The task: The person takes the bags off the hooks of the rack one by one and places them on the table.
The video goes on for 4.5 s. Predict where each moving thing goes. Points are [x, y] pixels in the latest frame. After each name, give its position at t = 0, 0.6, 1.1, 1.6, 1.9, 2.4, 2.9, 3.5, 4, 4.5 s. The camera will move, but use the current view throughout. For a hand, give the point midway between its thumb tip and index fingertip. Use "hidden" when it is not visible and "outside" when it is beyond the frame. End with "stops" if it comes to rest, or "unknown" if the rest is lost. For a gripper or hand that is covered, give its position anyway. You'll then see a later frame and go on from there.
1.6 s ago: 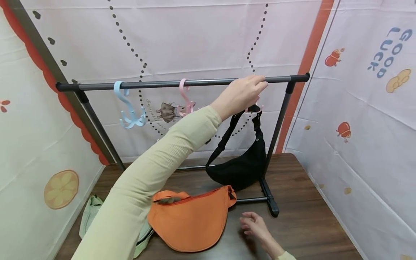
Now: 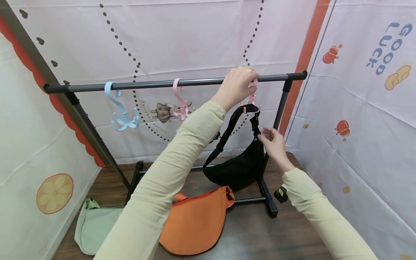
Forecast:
black crescent shoulder bag: [239, 170] [238, 171] [239, 171] [242, 168] [242, 167] [241, 169] [242, 182] [240, 192] [243, 185] [239, 195]
left hand: [252, 83] [253, 84] [251, 86] [253, 83] [254, 83] [254, 82] [246, 74] [225, 159] [214, 206] [218, 213]
right hand: [259, 132] [254, 111] [262, 101] [263, 95] [265, 90] [265, 91] [265, 89] [268, 96] stops

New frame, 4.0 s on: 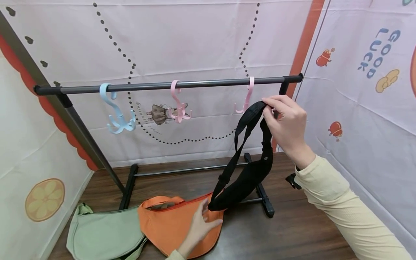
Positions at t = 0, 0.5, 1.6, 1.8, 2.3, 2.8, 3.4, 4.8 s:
black crescent shoulder bag: [242, 186] [237, 196] [231, 202] [229, 205] [218, 200] [208, 194] [213, 201] [255, 214]
left hand: [213, 207] [216, 215] [194, 205] [191, 205] [185, 205] [180, 204] [178, 203] [220, 202]
right hand: [265, 100] [267, 100] [275, 120] [272, 130] [272, 143] [260, 171] [249, 177] [291, 201]

